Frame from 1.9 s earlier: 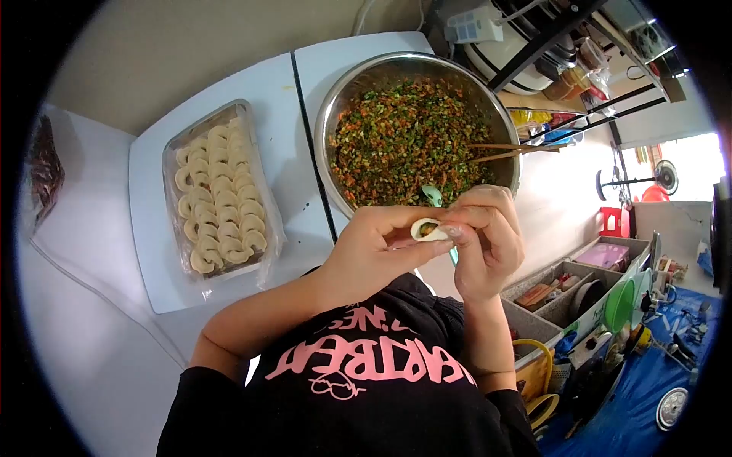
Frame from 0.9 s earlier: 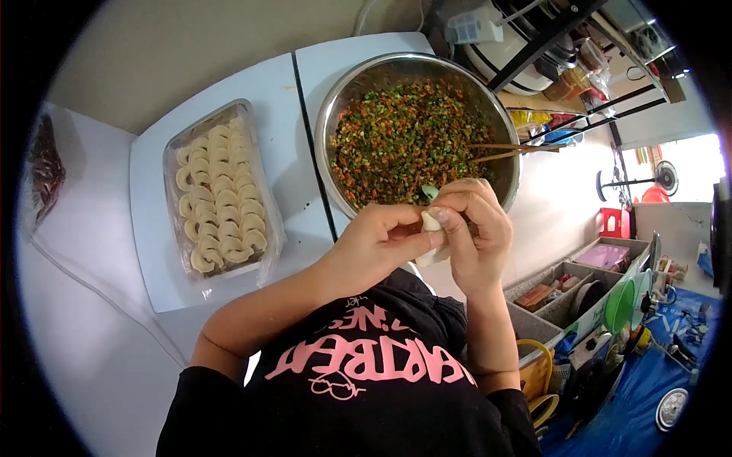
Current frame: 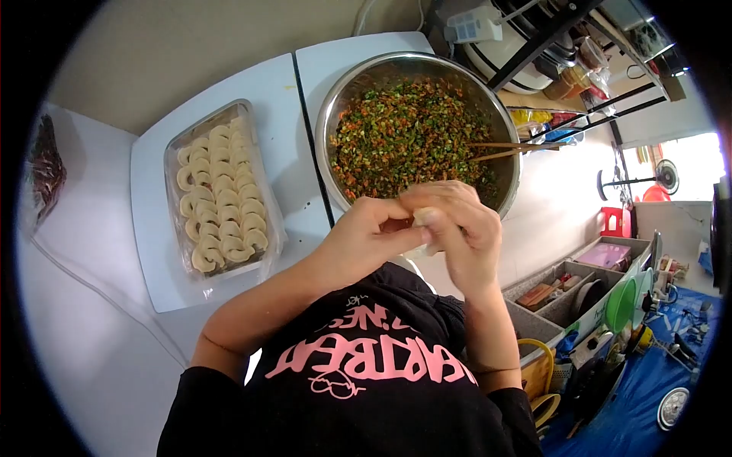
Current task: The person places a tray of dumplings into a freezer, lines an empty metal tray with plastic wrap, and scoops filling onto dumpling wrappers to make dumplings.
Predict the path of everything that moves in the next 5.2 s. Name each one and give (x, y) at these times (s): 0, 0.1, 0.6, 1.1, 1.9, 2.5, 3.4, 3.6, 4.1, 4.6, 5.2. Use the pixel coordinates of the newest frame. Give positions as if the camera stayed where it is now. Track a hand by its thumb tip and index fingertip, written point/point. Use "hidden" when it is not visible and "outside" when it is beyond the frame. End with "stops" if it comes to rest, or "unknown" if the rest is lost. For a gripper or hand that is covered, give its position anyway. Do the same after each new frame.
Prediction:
freshly folded dumpling: (428, 227) (431, 223) (426, 211) (410, 207) (349, 225) (234, 240) (189, 209) (152, 203) (153, 214) (145, 221) (145, 223)
left hand: (427, 241)/(433, 230) (430, 228)/(437, 218) (431, 232)/(439, 206) (417, 226)/(422, 195) (351, 239)/(357, 219) (220, 250)/(232, 238) (191, 217)/(190, 196) (155, 203)/(153, 192) (154, 212)/(154, 208) (147, 217)/(147, 215) (146, 220)/(146, 217)
right hand: (422, 215)/(415, 195) (445, 201)/(418, 180) (464, 186)/(424, 168) (469, 196)/(442, 213) (392, 247)/(386, 262) (257, 249)/(266, 258) (206, 225)/(197, 208) (217, 206)/(217, 201) (221, 209)/(221, 203) (188, 195)/(182, 191) (184, 172)/(173, 171)

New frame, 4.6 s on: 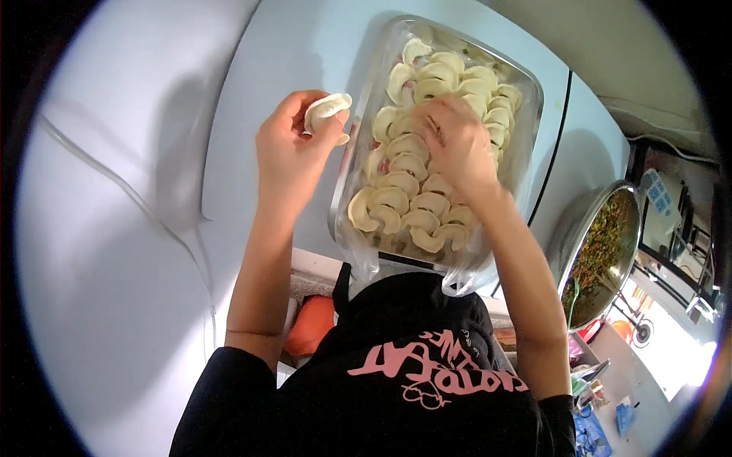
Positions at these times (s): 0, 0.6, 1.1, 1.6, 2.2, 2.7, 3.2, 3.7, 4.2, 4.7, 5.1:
freshly folded dumpling: (327, 111) (319, 110) (321, 115) (319, 119) (325, 122) (327, 124) (323, 123) (325, 123) (361, 137) (394, 130) (394, 130)
crescent dumpling: (384, 122) (384, 122) (382, 122) (388, 109) (387, 109) (388, 114) (390, 107) stops
left hand: (343, 113)/(334, 101) (329, 112)/(322, 99) (331, 116)/(326, 107) (330, 121)/(323, 111) (337, 122)/(331, 114) (340, 125)/(333, 116) (335, 125)/(330, 115) (339, 123)/(331, 114) (363, 144)/(358, 125) (390, 141)/(384, 126) (390, 138)/(386, 130)
right hand: (426, 130)/(421, 117) (412, 77)/(393, 59) (405, 124)/(387, 104) (402, 111)/(388, 92) (402, 116)/(388, 95) (403, 117)/(397, 98) (388, 165)/(374, 147) (387, 167)/(373, 152) (452, 130)/(450, 116) (478, 196)/(476, 184) (474, 204)/(473, 190)

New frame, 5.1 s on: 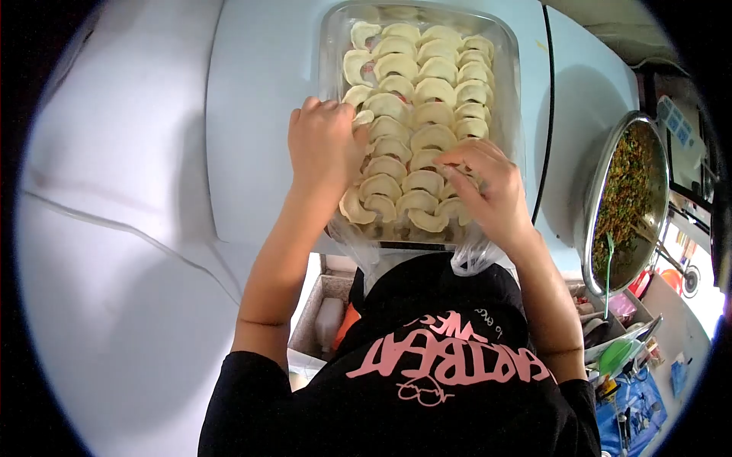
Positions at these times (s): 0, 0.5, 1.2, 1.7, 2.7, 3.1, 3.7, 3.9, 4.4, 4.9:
freshly folded dumpling: (363, 119) (355, 128) (355, 128) (350, 127) hidden hidden hidden hidden hidden hidden
metal tray of dumplings: (416, 120) (416, 120) (418, 124) (412, 134) (320, 263) (310, 284) (349, 270) (371, 231) (355, 196) (376, 200)
pale blue freezer lid: (303, 91) (303, 91) (303, 91) (303, 91) (420, 99) (404, 99) outside outside outside outside
left hand: (357, 128)/(349, 121) (310, 105)/(302, 90) (346, 252)/(357, 243) (370, 239)/(378, 227) (360, 353)/(347, 324) (358, 367)/(342, 340) (369, 363)/(358, 338) (367, 337)/(361, 309) (312, 306)/(316, 285) (285, 274)/(291, 268)
right hand: (454, 174)/(448, 160) (446, 172)/(439, 160) (518, 195)/(503, 191) (471, 230)/(466, 218) (482, 225)/(467, 206) (542, 250)/(531, 221) unknown

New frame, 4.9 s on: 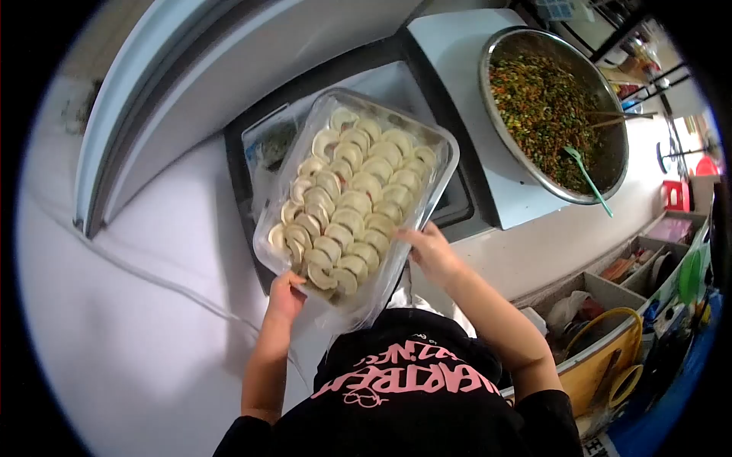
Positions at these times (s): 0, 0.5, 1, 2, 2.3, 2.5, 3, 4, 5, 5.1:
metal tray of dumplings: (355, 199) (399, 183) (542, 338) (517, 319) (521, 332) (515, 325) (512, 314) (430, 239) (379, 155) (384, 155)
metal tray of frozen dumplings: (448, 196) (448, 196) (448, 196) (391, 168) (384, 178) (387, 177) (384, 181) (428, 195) stops
left hand: (298, 276)/(303, 271) (286, 254)/(300, 229) (363, 139)/(369, 141) (356, 182)/(353, 182) (348, 191)/(345, 189) (348, 194)/(345, 192) (345, 198)/(343, 193) (398, 148)/(403, 172) (371, 100)/(365, 113) (368, 99)/(363, 110)
right hand: (398, 230)/(397, 215) (435, 270)/(430, 259) (522, 403)/(522, 391) (489, 360)/(494, 344) (494, 363)/(493, 356) (497, 346)/(491, 349) (486, 348)/(491, 338) (451, 306)/(449, 300) (400, 179)/(398, 180) (400, 180)/(401, 181)

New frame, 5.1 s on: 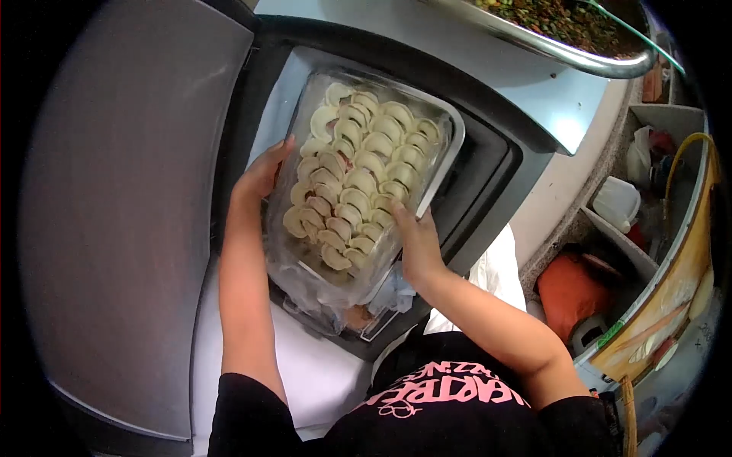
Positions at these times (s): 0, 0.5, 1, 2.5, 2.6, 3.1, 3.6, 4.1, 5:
metal tray of dumplings: (363, 177) (368, 137) (369, 147) (395, 155) stops
left hand: (292, 135)/(305, 141) (278, 109)/(297, 109) (305, 118)/(321, 124) (359, 145)/(353, 142) (354, 148)/(350, 142) (350, 144)/(351, 139) (353, 144)/(349, 139) (354, 157)/(349, 148) (351, 161)/(349, 158)
right hand: (399, 201)/(405, 189) (416, 173)/(420, 158) (408, 165)/(413, 161) (424, 169)/(434, 173) (424, 172)/(437, 175) (430, 172)/(439, 173) (427, 163)/(432, 166) (422, 174)/(432, 178) (415, 169)/(423, 172)

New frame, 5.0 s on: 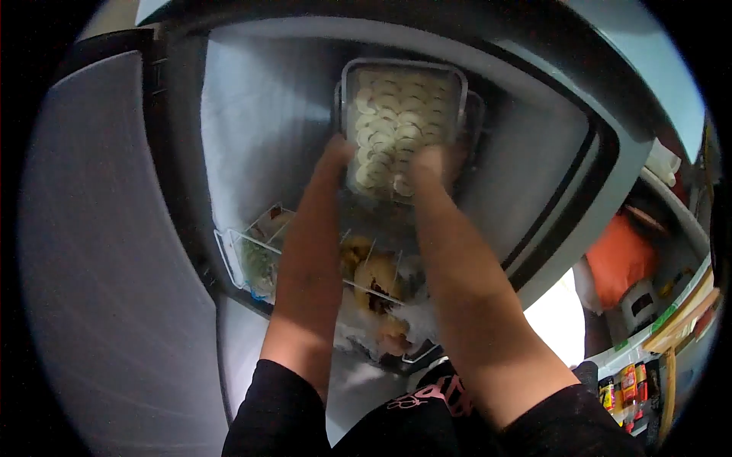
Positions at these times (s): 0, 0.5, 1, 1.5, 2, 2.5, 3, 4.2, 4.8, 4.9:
pale blue freezer lid: (103, 268) (103, 268) (140, 315) (199, 305) (268, 375) (334, 342) (371, 329) (371, 329) hidden hidden
left hand: (355, 147)/(352, 142) (326, 205)/(317, 177) unknown
right hand: (436, 144)/(446, 145) (320, 355)/(258, 370) unknown

